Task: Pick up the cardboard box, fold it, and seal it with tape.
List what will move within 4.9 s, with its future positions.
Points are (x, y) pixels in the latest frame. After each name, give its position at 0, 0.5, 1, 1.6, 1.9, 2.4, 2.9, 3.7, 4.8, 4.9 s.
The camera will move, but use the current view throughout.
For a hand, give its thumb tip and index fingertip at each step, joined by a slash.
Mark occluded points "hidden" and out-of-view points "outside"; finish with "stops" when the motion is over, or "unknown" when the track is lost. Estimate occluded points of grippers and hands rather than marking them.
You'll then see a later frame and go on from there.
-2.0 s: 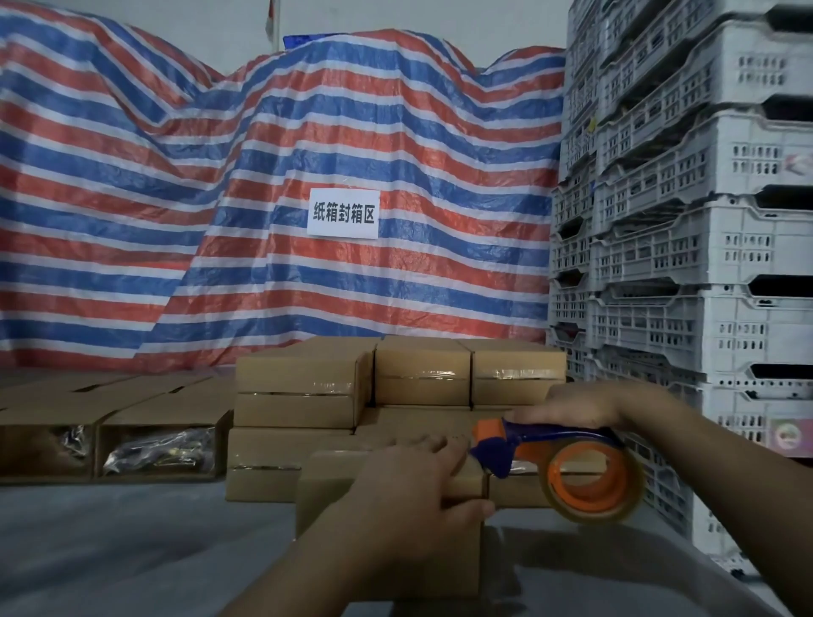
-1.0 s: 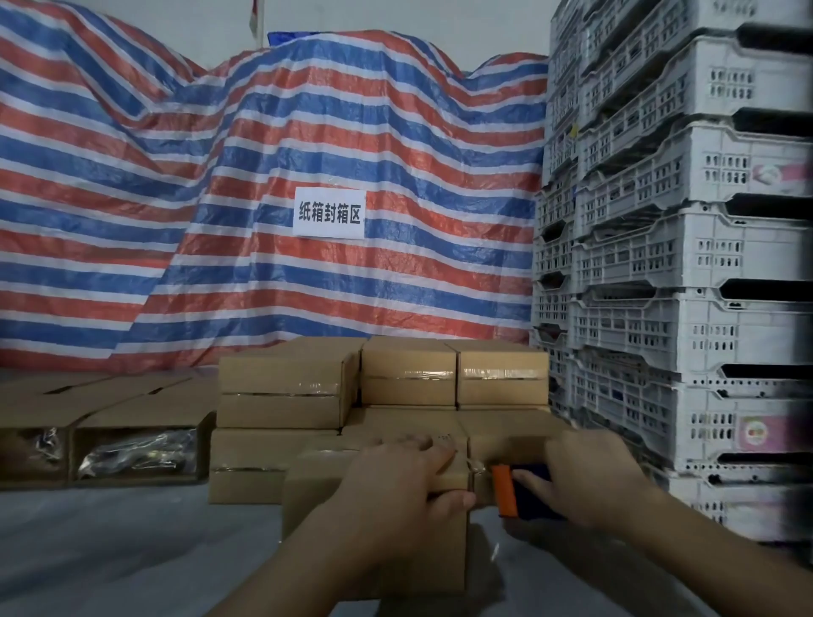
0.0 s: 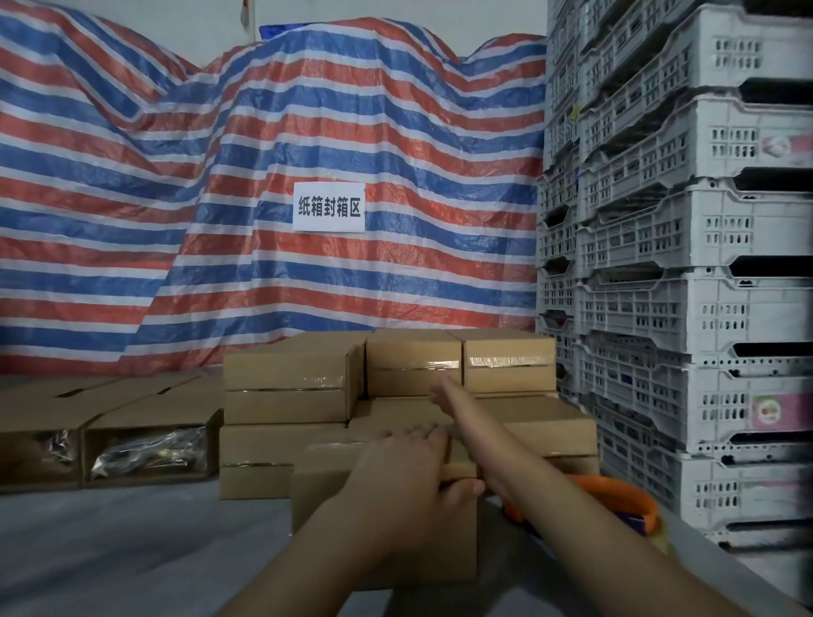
brown cardboard box: (384, 509) (396, 507) (393, 508) (391, 505) (410, 450) (432, 366) (417, 375) (414, 377) (421, 372) (421, 372)
left hand: (481, 477)/(455, 426) (413, 394)/(405, 370) (323, 473)/(324, 457) (329, 478)/(326, 468) (350, 415)/(346, 423) (417, 419)/(357, 323) (394, 371)/(374, 346) (385, 365)/(355, 331) (241, 452)/(230, 497) (239, 453)/(223, 505)
right hand: (439, 371)/(427, 382) (474, 393)/(456, 398) (446, 455)/(451, 442) (426, 537)/(444, 453) (452, 461)/(470, 416) (479, 348)/(509, 352) (459, 365)/(466, 381) (446, 377)/(457, 389) (351, 479)/(349, 511) (357, 475)/(368, 514)

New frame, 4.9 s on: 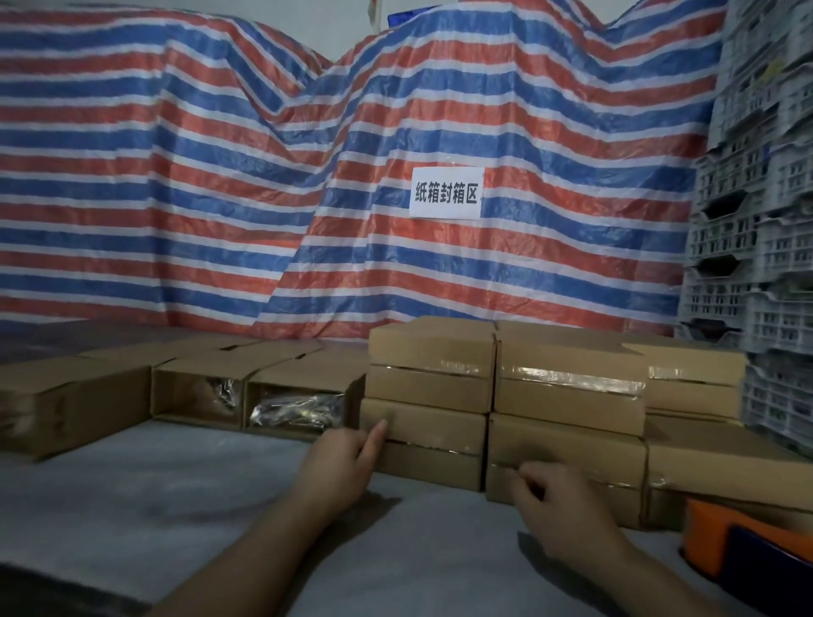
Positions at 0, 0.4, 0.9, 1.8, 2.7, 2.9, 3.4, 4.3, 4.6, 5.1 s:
brown cardboard box: (66, 402) (66, 402) (37, 398) (65, 415) (407, 455) (519, 463) (552, 468) (560, 490) (553, 490) (551, 492)
left hand: (383, 426)/(367, 473) (343, 383)/(335, 428) (74, 392)/(79, 345) (93, 339)/(113, 336) (352, 375)/(351, 378) (441, 375)/(447, 396) (449, 374)/(499, 420) (475, 397)/(506, 433) (485, 414)/(487, 409) (483, 413)/(492, 413)
right hand: (502, 472)/(519, 518) (430, 433)/(449, 468) (157, 394)/(183, 363) (74, 335)/(132, 304) (486, 371)/(472, 388) (579, 384)/(571, 396) (638, 389)/(590, 414) (653, 388)/(598, 420) (641, 389)/(596, 411) (635, 395)/(587, 407)

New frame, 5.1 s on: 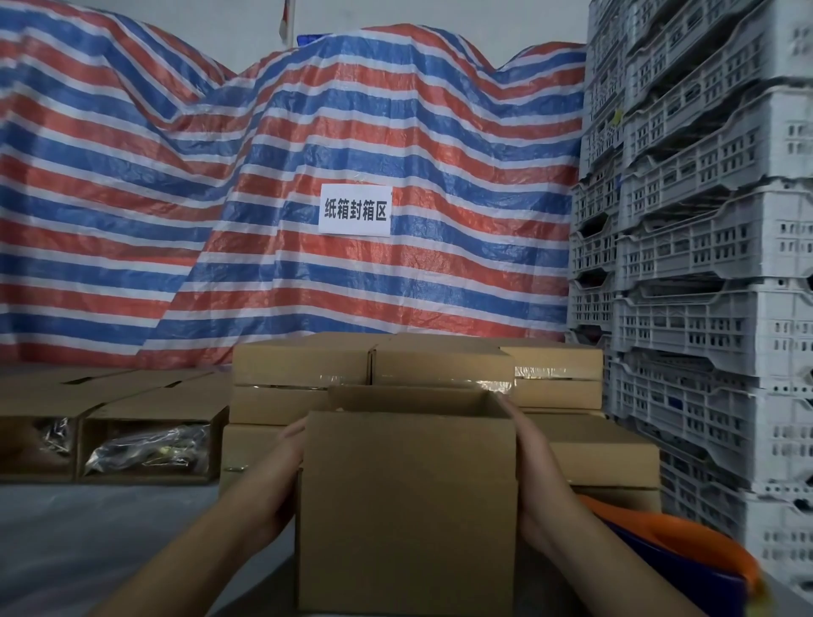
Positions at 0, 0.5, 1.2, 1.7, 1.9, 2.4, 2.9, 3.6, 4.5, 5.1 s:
orange and blue tape dispenser: (680, 557) (680, 557) (680, 557) (680, 557) (680, 557) (680, 557) (680, 557) (680, 557) (632, 558) (633, 568)
brown cardboard box: (408, 506) (408, 507) (411, 518) (411, 522) (410, 522) (410, 523) (409, 526) (414, 527) (410, 532) (403, 547)
left hand: (339, 429)/(355, 428) (335, 430)/(351, 420) (341, 421)/(364, 432) (338, 428)/(358, 435) (340, 431)/(352, 431) (336, 430)/(352, 418) (336, 427)/(349, 435) (471, 431)/(483, 413) (478, 484)/(463, 424) (486, 456)/(460, 432)
right hand: (491, 394)/(455, 411) (456, 440)/(445, 435) (465, 425)/(449, 425) (474, 403)/(450, 420) (457, 434)/(446, 419) (461, 437)/(445, 410) (456, 433)/(441, 420) (455, 430)/(443, 418) (585, 511)/(618, 499) (593, 519)/(659, 559)

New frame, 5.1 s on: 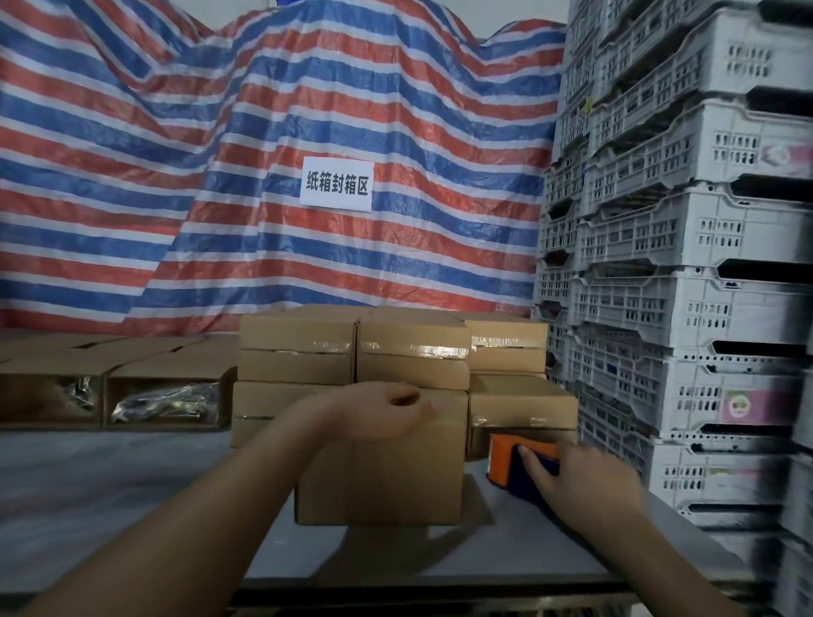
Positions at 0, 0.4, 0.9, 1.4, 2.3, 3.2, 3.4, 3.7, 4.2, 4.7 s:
orange and blue tape dispenser: (533, 471) (495, 345) (414, 351) (409, 352) (420, 363) (410, 371) (409, 370) (408, 371) (409, 371) (449, 364)
left hand: (441, 401)/(425, 387) (382, 337)/(403, 370) (341, 331)/(369, 341) (346, 352)/(361, 352) (287, 370)/(289, 380) (304, 406)/(303, 415) (303, 408)/(305, 427) (269, 396)/(281, 406) (368, 422)/(353, 387) (367, 427)/(344, 395)
right hand: (520, 448)/(563, 475) (495, 293)/(494, 346) (392, 297)/(403, 330) (386, 298)/(396, 323) (382, 315)/(402, 341) (362, 331)/(378, 349) (362, 332)/(380, 347) (361, 331)/(374, 344) (362, 332)/(384, 350) (394, 332)/(430, 346)

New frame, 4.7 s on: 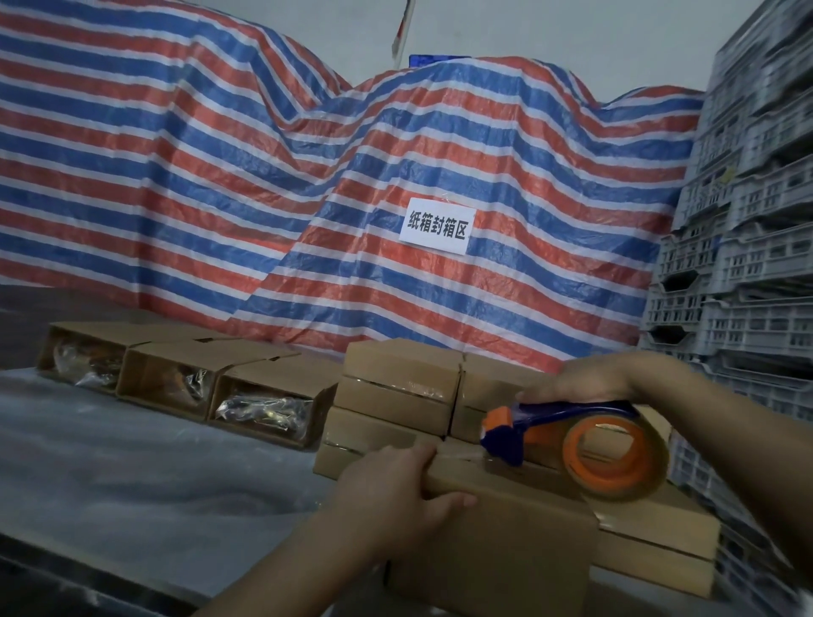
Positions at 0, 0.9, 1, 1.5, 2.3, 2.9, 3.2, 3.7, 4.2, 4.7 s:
orange and blue tape dispenser: (581, 445) (645, 477) (648, 479) (708, 511) (786, 538) (721, 548) (679, 594) outside outside outside
brown cardboard box: (493, 537) (505, 553) (505, 553) (501, 547) (488, 543) stops
left hand: (475, 495)/(446, 448) (534, 531)/(501, 476) (533, 530)/(500, 481) (539, 532)/(504, 484) (605, 556)/(573, 478) (609, 558)/(573, 493) (605, 555)/(569, 489) (609, 554)/(570, 488) (608, 552)/(571, 481) (588, 560)/(573, 446)
right hand: (509, 391)/(543, 413) (559, 419)/(603, 447) (567, 411)/(609, 445) (614, 441)/(665, 480) (687, 447)/(733, 508) (620, 503)/(648, 490) (621, 543)/(691, 579) (631, 520)/(673, 561) (560, 432)/(530, 438) (590, 458)/(546, 454)

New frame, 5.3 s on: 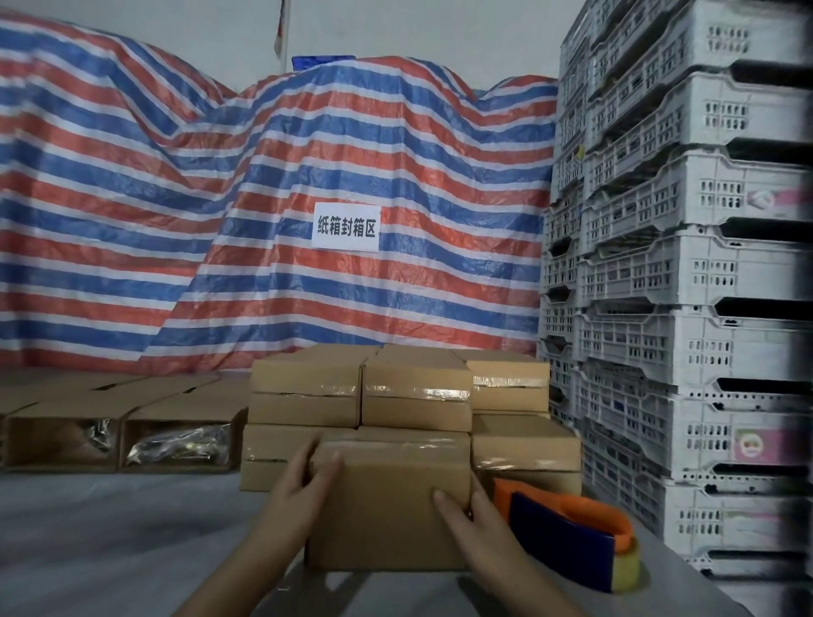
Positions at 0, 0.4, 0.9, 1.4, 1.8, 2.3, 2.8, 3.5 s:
brown cardboard box: (389, 504) (401, 486) (559, 376) (533, 395) (517, 396) (525, 393) (525, 393) hidden
left hand: (340, 449)/(322, 430) (345, 448)/(349, 448) (531, 366)/(504, 341) (519, 393)/(483, 352) (505, 386)/(478, 364) (500, 374)/(477, 402) (358, 350)/(341, 373) (103, 429)/(114, 416)
right hand: (432, 479)/(445, 451) (433, 486)/(456, 448) (590, 370)/(591, 374) (584, 368)/(561, 382) (563, 379)/(552, 386) (529, 356)/(538, 335) (387, 296)/(411, 324) (166, 410)/(171, 407)

